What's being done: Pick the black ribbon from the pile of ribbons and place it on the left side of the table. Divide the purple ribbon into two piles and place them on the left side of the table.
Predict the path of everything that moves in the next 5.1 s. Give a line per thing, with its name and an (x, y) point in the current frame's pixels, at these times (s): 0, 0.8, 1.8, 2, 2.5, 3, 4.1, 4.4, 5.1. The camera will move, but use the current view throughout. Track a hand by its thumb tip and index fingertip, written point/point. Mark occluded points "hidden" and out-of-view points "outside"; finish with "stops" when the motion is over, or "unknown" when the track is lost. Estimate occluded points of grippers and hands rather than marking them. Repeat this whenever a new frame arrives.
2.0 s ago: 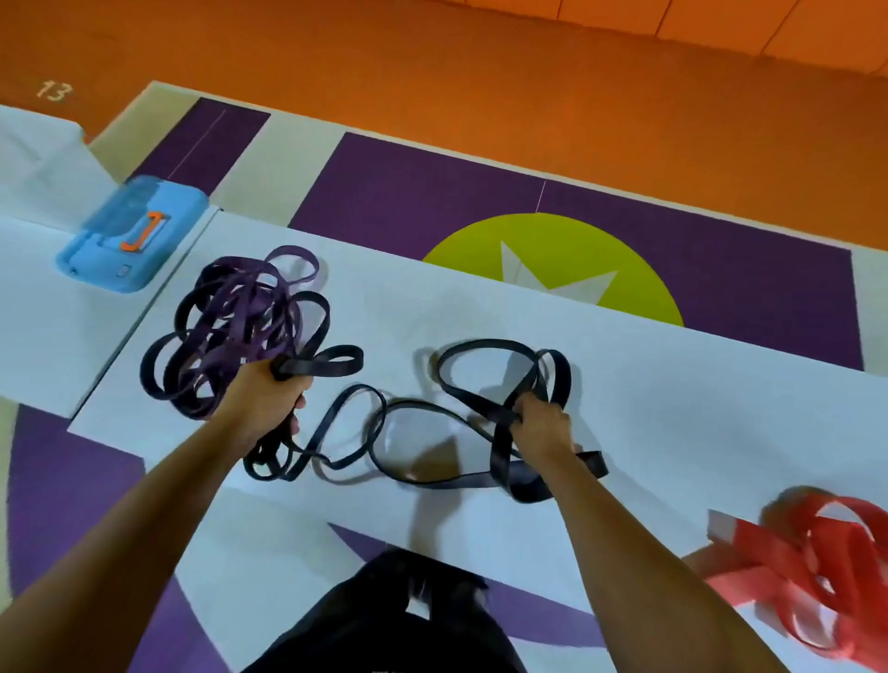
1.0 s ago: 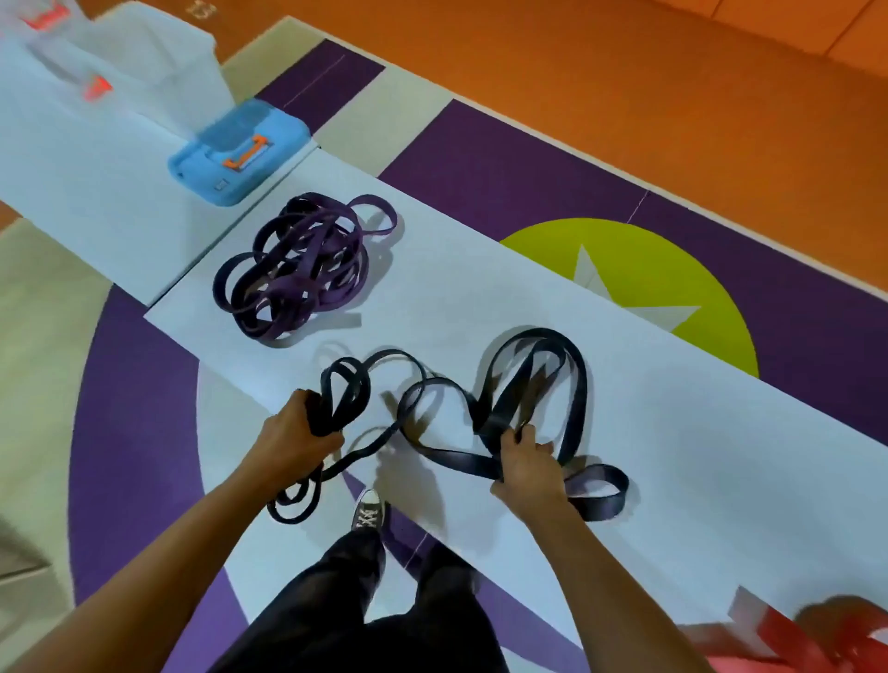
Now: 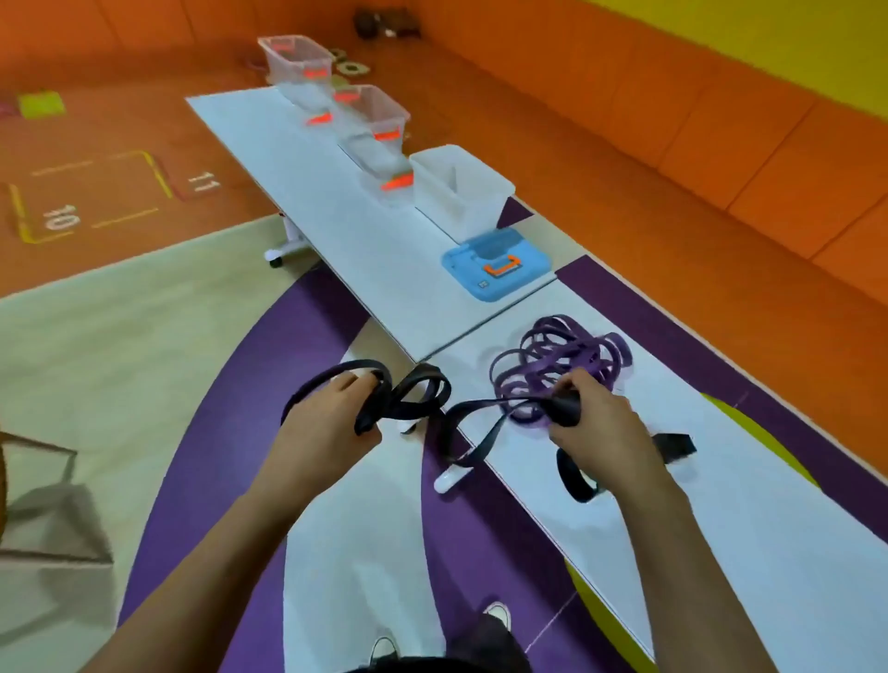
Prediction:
black ribbon bundle: (465, 413) (261, 259) (224, 82) (234, 62) (280, 62) (308, 155) (295, 184) (298, 178) (298, 164)
left hand: (367, 425)/(377, 395) (130, 235)/(125, 211) (114, 13)/outside outside outside (236, 63)/(244, 58) (231, 84)/(243, 82) (228, 74)/(238, 77) (247, 90)/(256, 87)
right hand: (558, 426)/(557, 398) (244, 151)/(243, 135) outside outside outside (249, 52)/(255, 42) (249, 83)/(265, 83) (246, 85)/(260, 83) (254, 102)/(273, 103)

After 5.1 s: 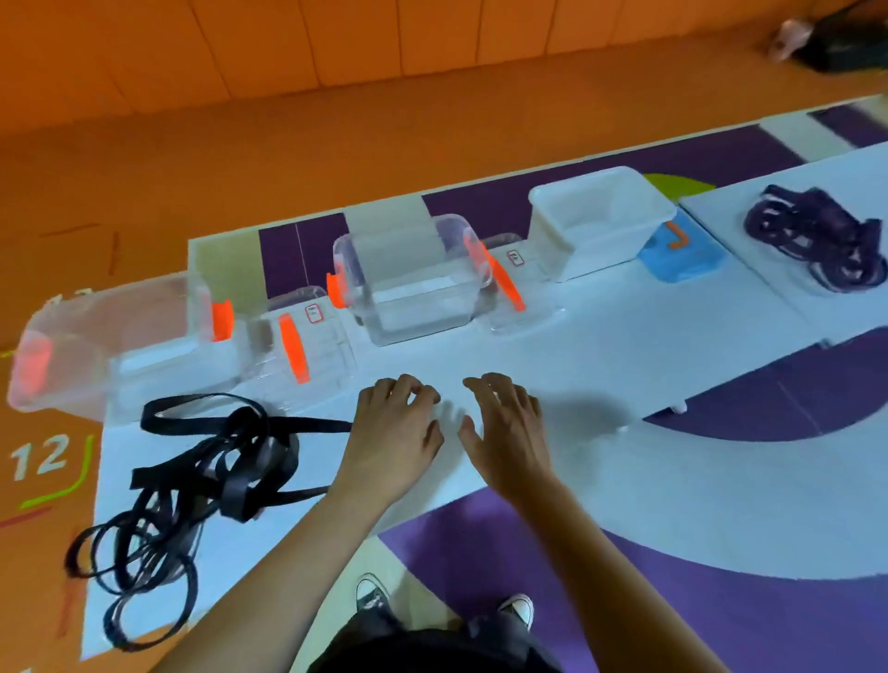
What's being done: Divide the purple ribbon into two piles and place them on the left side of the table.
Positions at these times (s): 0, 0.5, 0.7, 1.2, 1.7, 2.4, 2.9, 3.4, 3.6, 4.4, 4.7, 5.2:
wide purple ribbon: hidden hidden hidden hidden hidden (862, 209) (846, 227) outside outside (871, 216) (870, 221) outside
left hand: (427, 434)/(430, 411) (674, 415)/(675, 394) (739, 392)/(739, 374) (872, 318)/(870, 306) outside (858, 259)/(845, 247) (851, 260)/(836, 250) (868, 246)/(844, 236) (867, 248)/(841, 241) (816, 216)/(762, 210) (814, 225)/(769, 210) (846, 208)/(797, 194)
right hand: (472, 423)/(472, 389) (718, 417)/(724, 387) (781, 398)/(789, 373) outside outside (859, 205)/(867, 185) (859, 224)/(853, 208) outside outside (872, 228)/(862, 218) (869, 241)/(859, 223) outside

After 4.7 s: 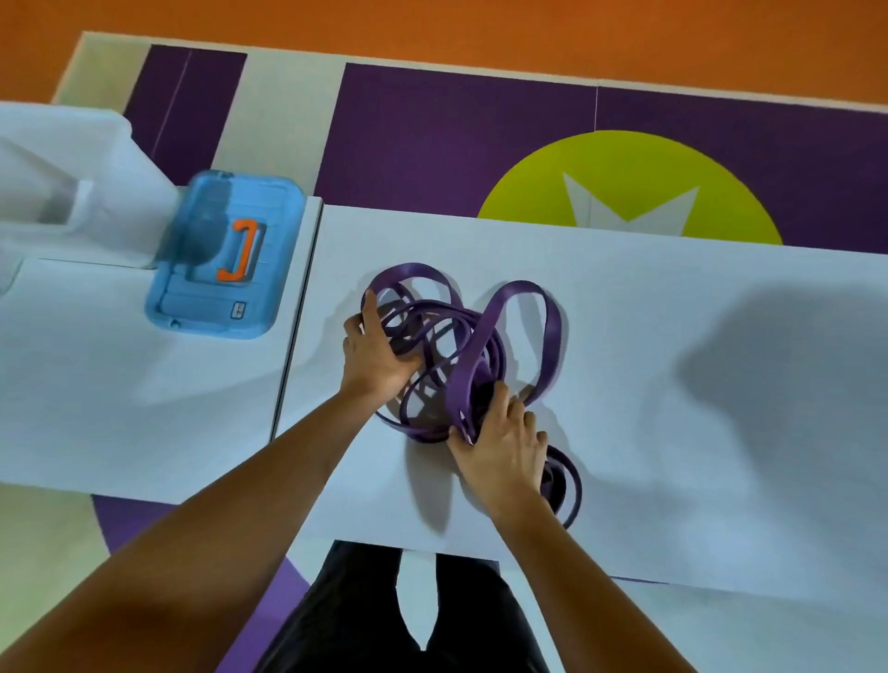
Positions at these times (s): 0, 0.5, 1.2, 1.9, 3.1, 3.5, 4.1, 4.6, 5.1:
thin purple ribbon bundle: (425, 350) (452, 347) (447, 328) (306, 406) outside outside outside outside outside
wide purple ribbon: (506, 395) (581, 433) (541, 402) (438, 396) outside outside outside outside outside
left hand: (428, 353)/(371, 292) (474, 354)/(415, 288) (461, 378)/(415, 300) (315, 437)/(284, 395) outside outside outside outside outside
right hand: (451, 427)/(498, 388) (604, 417)/(627, 396) (516, 400)/(550, 393) (446, 387)/(449, 375) outside outside outside outside outside

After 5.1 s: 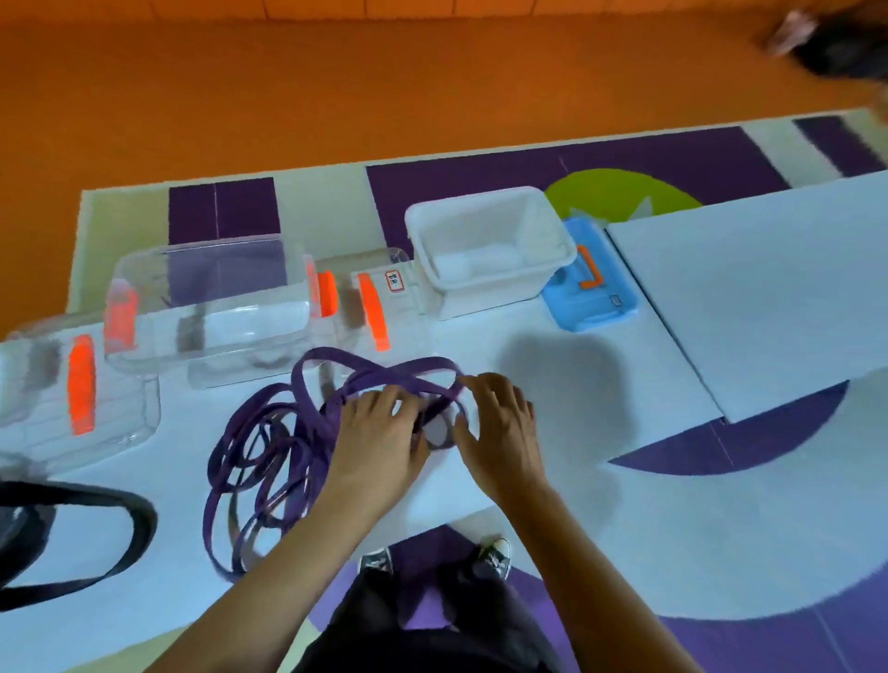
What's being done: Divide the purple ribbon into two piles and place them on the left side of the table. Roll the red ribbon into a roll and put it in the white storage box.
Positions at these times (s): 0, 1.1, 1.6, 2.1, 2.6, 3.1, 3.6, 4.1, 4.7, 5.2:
left hand: (413, 444)/(416, 417) (887, 395)/(883, 382) outside outside outside outside outside outside outside outside
right hand: (463, 415)/(465, 385) outside outside outside outside outside outside outside outside outside

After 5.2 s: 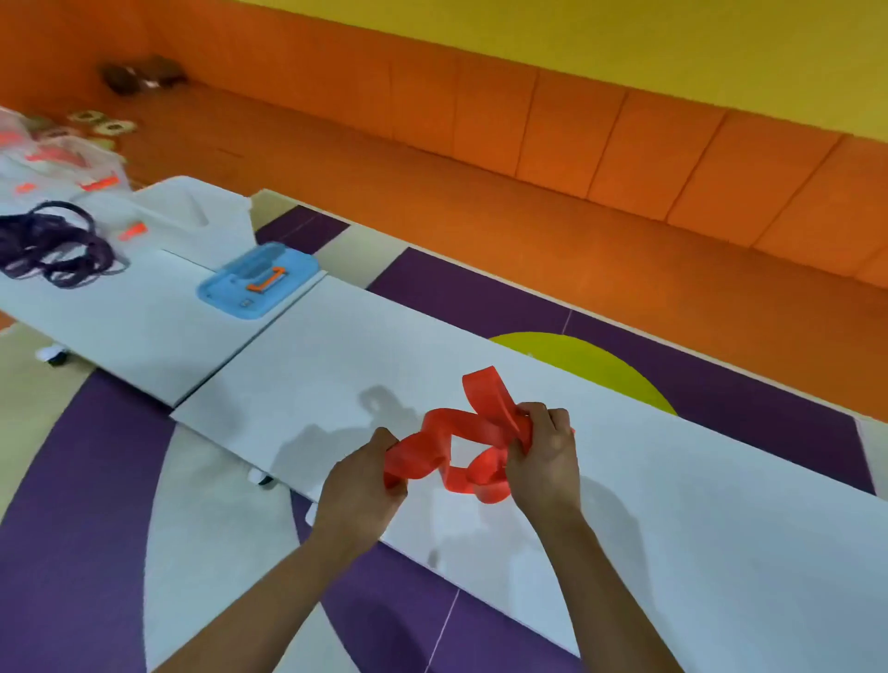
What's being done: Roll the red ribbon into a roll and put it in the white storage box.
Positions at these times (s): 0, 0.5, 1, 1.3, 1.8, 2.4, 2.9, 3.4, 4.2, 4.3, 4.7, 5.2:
red ribbon: (469, 441) (268, 365) (182, 294) (194, 303) (169, 313) (177, 306) (198, 318) (201, 328) (228, 341) (225, 339) (227, 345) (232, 348)
left hand: (395, 474)/(395, 464) (208, 403)/(201, 386) (101, 320)/(101, 298) (72, 304)/(91, 286) (60, 303)/(72, 299) (82, 284)/(91, 283) (80, 306)/(86, 304) (125, 358)/(155, 327) (138, 361)/(156, 335) (126, 359)/(144, 339) (109, 346)/(123, 335) (97, 312)/(92, 320)
right hand: (524, 446)/(516, 414) (312, 351)/(303, 327) (226, 297)/(230, 287) (237, 297)/(261, 293) (267, 304)/(281, 305) (275, 312)/(286, 313) (273, 354)/(308, 355) (262, 335)/(294, 306) (341, 356)/(377, 362) (316, 353)/(348, 352) (291, 347)/(326, 331) (305, 380)/(341, 360)

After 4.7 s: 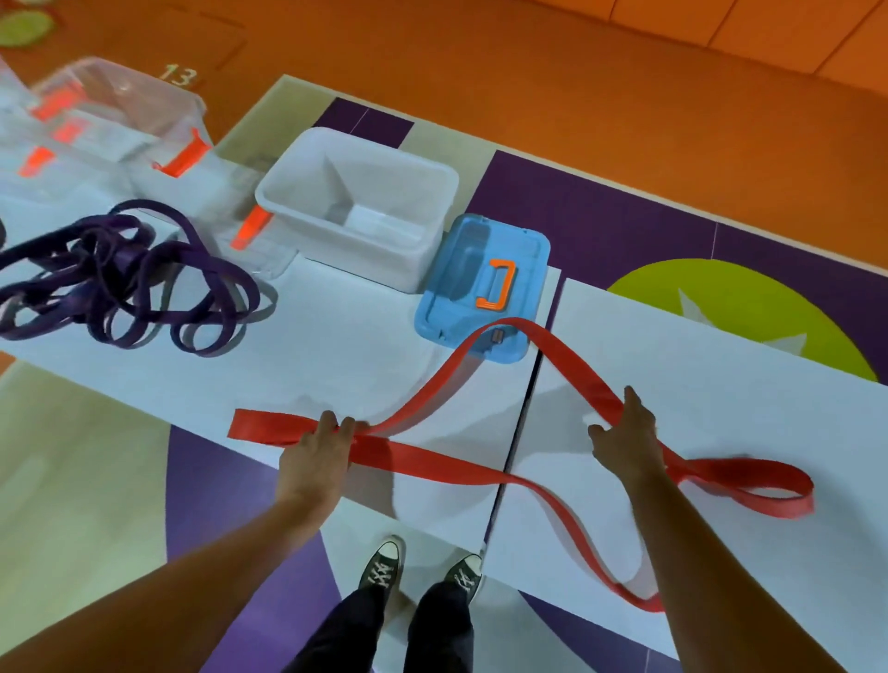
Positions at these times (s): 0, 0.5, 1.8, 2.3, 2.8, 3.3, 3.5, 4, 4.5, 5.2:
red ribbon: (499, 437) (525, 452) (540, 525) (484, 501) (496, 503) (479, 442) (462, 430) (403, 380) (385, 386) (389, 422)
left hand: (333, 465)/(343, 441) (311, 427)/(309, 440) (271, 417)/(268, 393) (269, 406)/(248, 424) (272, 374)/(266, 380) (249, 232)/(247, 229) (236, 231)/(236, 218) (184, 172)/(178, 147) (190, 212)/(180, 192) (205, 283)/(207, 216)
right hand: (590, 427)/(628, 392) (629, 479)/(666, 438) (509, 457)/(521, 427) (340, 468)/(366, 429) (369, 465)/(388, 437) (366, 391)/(407, 346) (340, 371)/(390, 281) (225, 257)/(269, 220) (236, 275)/(229, 263) (183, 246)/(222, 318)

